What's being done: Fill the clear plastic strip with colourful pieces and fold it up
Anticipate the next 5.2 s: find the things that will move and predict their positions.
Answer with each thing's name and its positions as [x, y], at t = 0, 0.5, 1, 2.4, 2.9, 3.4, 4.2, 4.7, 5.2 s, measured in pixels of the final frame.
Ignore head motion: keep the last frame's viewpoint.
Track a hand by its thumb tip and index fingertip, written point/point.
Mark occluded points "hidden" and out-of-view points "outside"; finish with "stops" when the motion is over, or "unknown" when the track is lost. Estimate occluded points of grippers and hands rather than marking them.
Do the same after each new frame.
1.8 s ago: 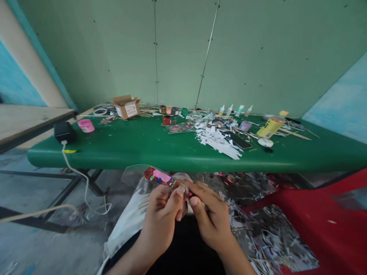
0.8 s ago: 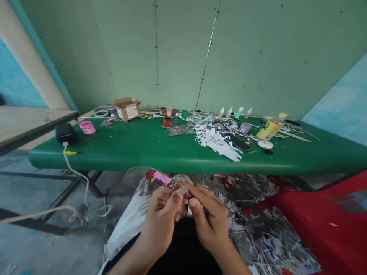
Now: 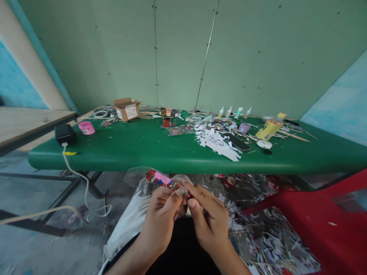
clear plastic strip with colourful pieces: [161, 179] [162, 176] [179, 179] [189, 170] [196, 176] [189, 174] [186, 174] [188, 176] [188, 176]
small dark cutting tool: [188, 196] [189, 193] [205, 188] hidden [219, 188] [210, 193] hidden hidden hidden
left hand: [184, 189]/[177, 206] [187, 185]/[178, 202] [192, 196]/[183, 209] [193, 179]/[191, 194] [198, 187]/[193, 207] [196, 184]/[192, 203] [190, 182]/[184, 205] stops
right hand: [188, 199]/[178, 181] [189, 196]/[179, 179] [194, 186]/[194, 197] [196, 187]/[186, 173] [228, 165]/[217, 163] [193, 190]/[200, 205] [196, 185]/[195, 209] [193, 191]/[195, 213] [194, 191]/[191, 212]

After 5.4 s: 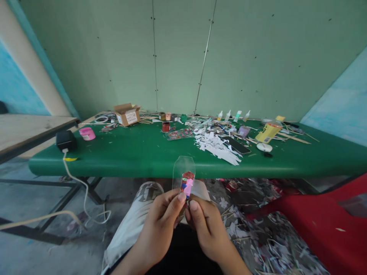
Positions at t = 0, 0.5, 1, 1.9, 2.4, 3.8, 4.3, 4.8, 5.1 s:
clear plastic strip with colourful pieces: [186, 183] [186, 182] [180, 176] [179, 178] [180, 179] [190, 184] [189, 181] [188, 180] [178, 174]
left hand: [185, 191]/[181, 214] [186, 191]/[189, 215] [184, 183]/[180, 203] [183, 189]/[178, 211] [184, 190]/[180, 212] [190, 195]/[193, 213] [192, 190]/[192, 208] [193, 188]/[191, 205] [184, 181]/[180, 200]
right hand: [190, 201]/[191, 224] [189, 205]/[191, 226] [189, 206]/[194, 227] [190, 201]/[187, 220] [189, 202]/[188, 222] [192, 208]/[196, 232] [190, 208]/[190, 231] [191, 202]/[192, 222] [202, 196]/[203, 215]

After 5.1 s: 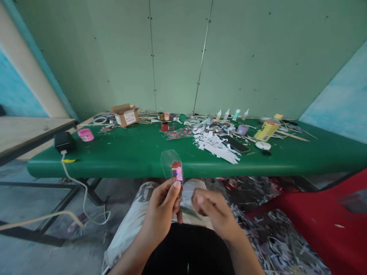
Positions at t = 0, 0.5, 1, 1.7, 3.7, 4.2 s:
clear plastic strip with colourful pieces: [176, 173] [175, 174] [159, 186] [164, 187] [188, 181] [179, 177]
small dark cutting tool: hidden hidden [195, 199] [188, 204] hidden [185, 200]
left hand: [183, 181]/[178, 200] [187, 186]/[189, 198] [184, 190]/[179, 208] [187, 200]/[182, 214] [186, 187]/[185, 203] [178, 182]/[178, 199]
right hand: [200, 195]/[202, 214] [186, 193]/[191, 208] [197, 196]/[191, 217] [191, 203]/[187, 230] [202, 186]/[191, 194] [183, 202]/[174, 190]

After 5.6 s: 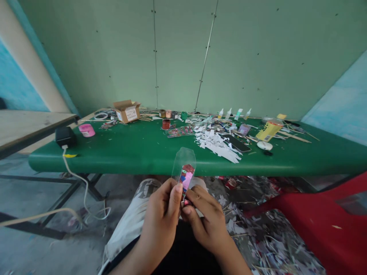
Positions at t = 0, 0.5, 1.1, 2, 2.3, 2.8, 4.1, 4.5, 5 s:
clear plastic strip with colourful pieces: [185, 177] [186, 178] [185, 175] [185, 177] [185, 177] [185, 176] [185, 175] [200, 184] [185, 192]
small dark cutting tool: [187, 202] [187, 203] [187, 199] [185, 199] [186, 198] [186, 196] [189, 192] hidden hidden
left hand: [180, 183]/[181, 203] [179, 183]/[179, 205] [182, 181]/[181, 200] [180, 181]/[181, 200] [181, 180]/[180, 200] [182, 180]/[181, 198] [184, 180]/[184, 199] [196, 190]/[195, 199] [189, 174]/[184, 193]
right hand: [184, 207]/[174, 188] [186, 208]/[173, 192] [186, 202]/[176, 184] [184, 202]/[175, 185] [186, 200]/[177, 185] [186, 200]/[177, 184] [191, 194]/[181, 180] [201, 182]/[202, 196] [205, 186]/[197, 203]

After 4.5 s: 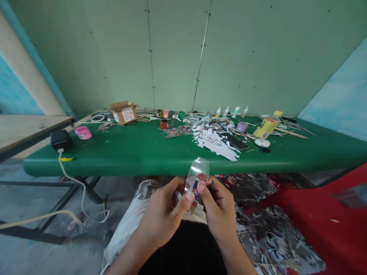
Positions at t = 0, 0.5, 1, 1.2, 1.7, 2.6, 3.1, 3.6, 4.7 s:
clear plastic strip with colourful pieces: [197, 184] [181, 193] [185, 199] [183, 199] [184, 201] [179, 195] [179, 177] [177, 178] [179, 179]
left hand: [193, 190]/[193, 199] [186, 174]/[181, 194] [188, 182]/[183, 200] [188, 182]/[186, 200] [190, 183]/[188, 201] [183, 176]/[180, 194] [184, 177]/[185, 195] [182, 180]/[179, 204] [183, 181]/[182, 199]
right hand: [199, 182]/[200, 196] [202, 186]/[195, 203] [194, 188]/[194, 209] [193, 189]/[196, 212] [197, 191]/[198, 215] [184, 193]/[187, 207] [194, 191]/[180, 183] [188, 197]/[178, 179] [189, 199]/[175, 185]

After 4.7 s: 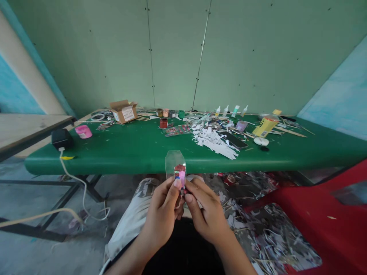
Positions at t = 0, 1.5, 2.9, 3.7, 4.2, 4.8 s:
clear plastic strip with colourful pieces: [178, 176] [179, 175] [176, 175] [176, 173] [190, 181] [184, 168]
small dark cutting tool: [185, 192] [184, 189] [185, 190] [184, 189] [201, 200] [195, 190]
left hand: [182, 178]/[181, 196] [182, 176]/[179, 195] [180, 179]/[182, 192] [181, 176]/[181, 190] [195, 189]/[193, 205] [188, 184]/[186, 201]
right hand: [187, 195]/[174, 182] [188, 192]/[178, 179] [188, 195]/[176, 180] [187, 195]/[177, 178] [195, 179]/[194, 191] [197, 192]/[183, 178]

